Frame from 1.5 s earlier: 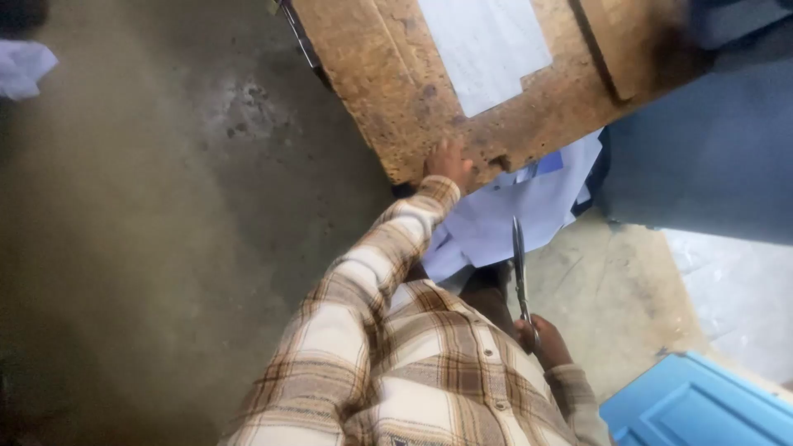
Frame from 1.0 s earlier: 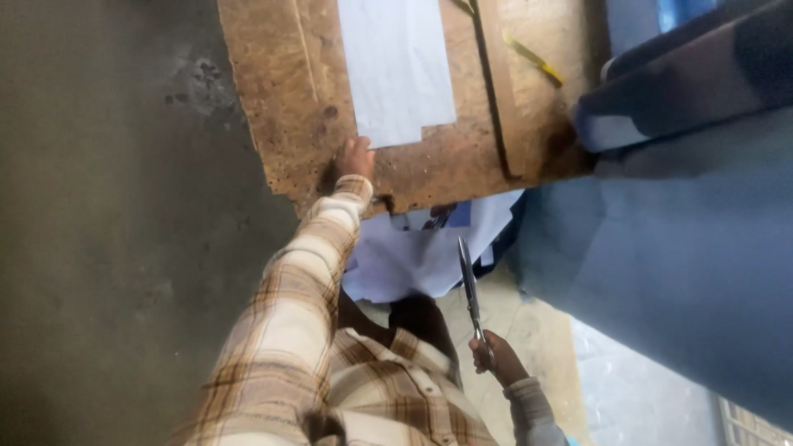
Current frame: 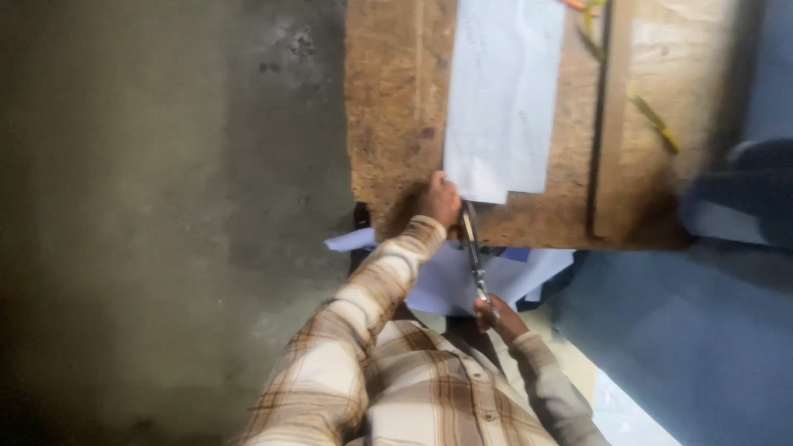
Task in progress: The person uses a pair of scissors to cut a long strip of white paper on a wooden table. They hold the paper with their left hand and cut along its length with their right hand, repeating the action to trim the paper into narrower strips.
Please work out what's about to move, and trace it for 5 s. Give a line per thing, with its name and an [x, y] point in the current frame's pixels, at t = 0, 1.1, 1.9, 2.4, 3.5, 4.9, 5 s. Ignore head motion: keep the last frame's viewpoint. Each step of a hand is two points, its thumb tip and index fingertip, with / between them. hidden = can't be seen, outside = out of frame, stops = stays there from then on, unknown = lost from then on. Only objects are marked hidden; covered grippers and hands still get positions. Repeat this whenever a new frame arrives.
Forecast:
large metal scissors: [476, 260] [460, 260] [457, 260] [450, 248] [450, 240] [453, 219] [453, 217]
wide white paper sheet: [503, 97] [497, 123] [496, 132] [496, 141] [496, 148] stops
left hand: [458, 191]/[452, 190] [442, 199]/[438, 199] stops
right hand: [473, 299]/[474, 306] [447, 289]/[452, 298] [445, 288]/[448, 297] [437, 275]/[442, 286] [432, 267]/[440, 283] [431, 248]/[444, 265] [433, 247]/[445, 264]

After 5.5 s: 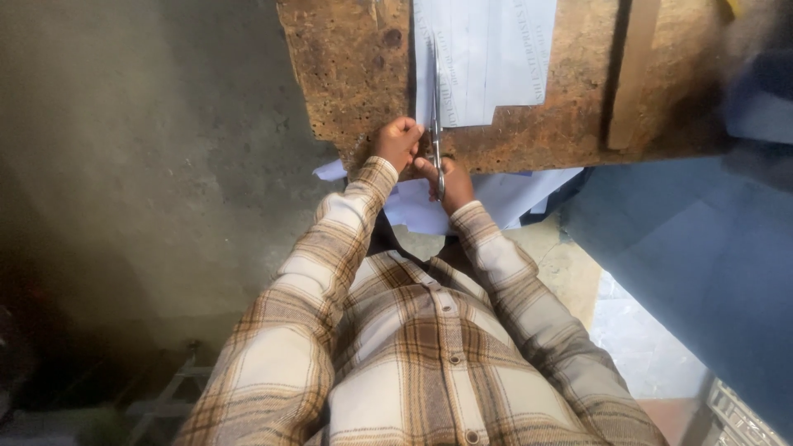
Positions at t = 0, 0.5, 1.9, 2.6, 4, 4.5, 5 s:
large metal scissors: [437, 126] [436, 103] [437, 43] [434, 4] outside outside outside
wide white paper sheet: [483, 58] [484, 56] outside stops
narrow white paper strip: hidden hidden [422, 51] [421, 41] [419, 14] [417, 11] [419, 8]
left hand: [420, 127]/[420, 130] [419, 129]/[419, 131] [419, 134]/[421, 136] [419, 131]/[418, 142] [422, 137]/[418, 146] stops
right hand: [415, 159]/[430, 174] [411, 142]/[425, 156] [409, 68]/[432, 93] [407, 30]/[429, 63] outside/[425, 9] outside outside

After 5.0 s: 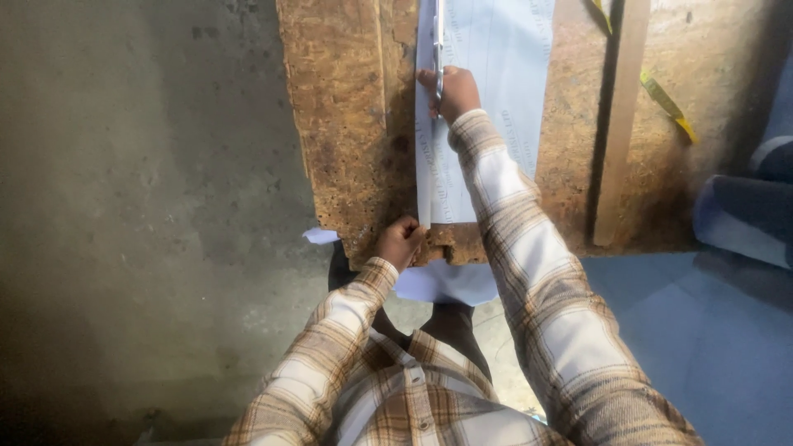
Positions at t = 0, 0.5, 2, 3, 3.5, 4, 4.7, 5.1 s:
large metal scissors: [439, 45] [439, 16] outside outside [462, 291] [453, 273] [447, 269] [446, 264]
wide white paper sheet: [497, 94] [497, 94] [497, 94] [497, 94] [497, 94] [491, 165] stops
narrow white paper strip: [424, 116] [423, 98] [422, 69] [414, 81] [406, 135] [415, 165] stops
left hand: [425, 229]/[420, 239] [426, 231]/[420, 239] [424, 233]/[418, 242] [424, 228]/[417, 239] [394, 227]/[399, 229] [424, 237]/[425, 234] [438, 218]/[440, 220] [438, 220]/[439, 222]
right hand: [419, 74]/[428, 86] [420, 43]/[416, 56] outside/[429, 8] [422, 5]/[417, 12] [461, 338]/[465, 346] [438, 311]/[441, 318] [432, 302]/[439, 312] [431, 301]/[439, 312]

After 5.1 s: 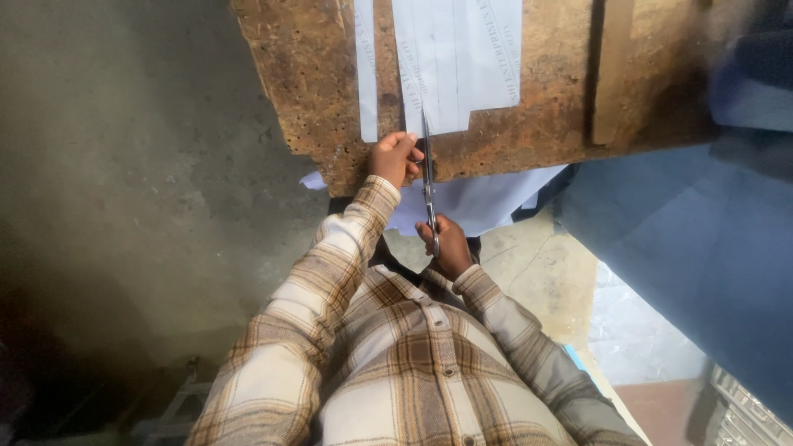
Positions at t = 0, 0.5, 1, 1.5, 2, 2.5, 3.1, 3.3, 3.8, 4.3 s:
large metal scissors: [429, 186] [427, 161] [422, 134] [422, 124] [420, 104] [418, 74] [415, 35] [414, 34] [412, 1] outside
wide white paper sheet: [458, 61] [456, 61] [455, 62] [457, 57] [455, 52] [461, 37] [464, 11] stops
narrow white paper strip: hidden hidden hidden hidden hidden [405, 59] [403, 45] [404, 47] [404, 40] [402, 35]
right hand: [415, 225]/[424, 235] [407, 200]/[422, 213] [401, 172]/[417, 185] [400, 163]/[414, 176] [397, 144]/[414, 160] [395, 111]/[414, 130] [388, 78]/[411, 99] [389, 77]/[409, 98] [387, 40]/[410, 62] [380, 9]/[407, 33]

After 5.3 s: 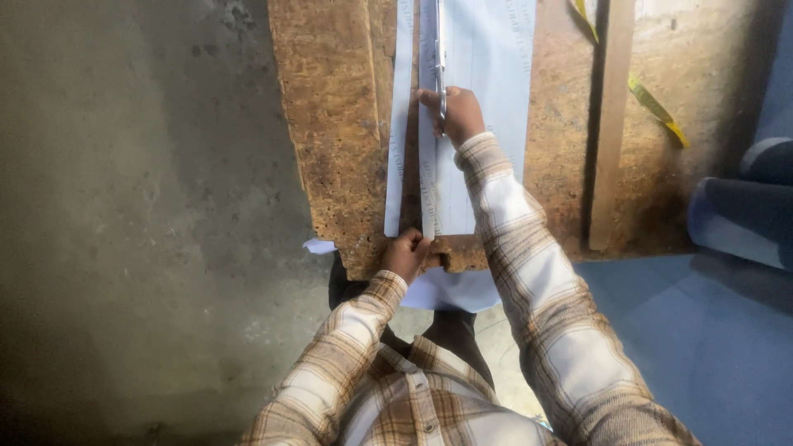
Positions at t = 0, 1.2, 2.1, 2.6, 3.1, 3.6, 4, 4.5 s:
large metal scissors: [440, 59] outside outside [445, 143] [472, 311] [458, 284] stops
wide white paper sheet: [488, 97] [488, 97] [488, 97] [488, 97] [488, 97] [490, 177] stops
narrow white paper strip: [426, 121] [428, 86] [427, 68] [426, 89] [421, 162] [428, 177] stops
left hand: [429, 241]/[424, 249] [428, 242]/[423, 253] [429, 246]/[425, 250] [426, 240]/[428, 239] [414, 240]/[416, 244] [446, 230]/[446, 235] stops
right hand: [416, 92]/[426, 102] [416, 18]/[428, 38] [423, 21]/[412, 15] [438, 179]/[442, 205] [468, 352]/[470, 362] [441, 318]/[448, 323] stops

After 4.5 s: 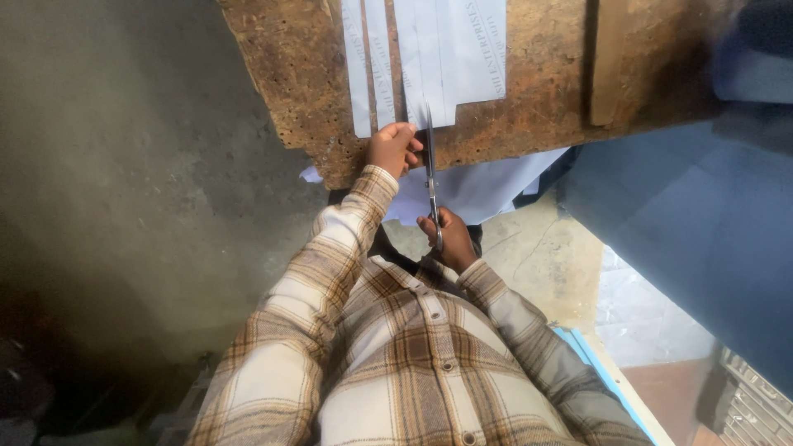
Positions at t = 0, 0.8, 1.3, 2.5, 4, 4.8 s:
large metal scissors: [432, 182] [430, 167] [430, 157] [424, 98] [417, 31] outside
wide white paper sheet: [452, 56] [451, 55] [451, 50] [453, 42] [460, 22] [463, 0]
right hand: [416, 220]/[428, 228] [412, 205]/[426, 216] [412, 196]/[428, 208] [403, 138]/[418, 149] [395, 68]/[418, 87] [385, 30]/[409, 52]

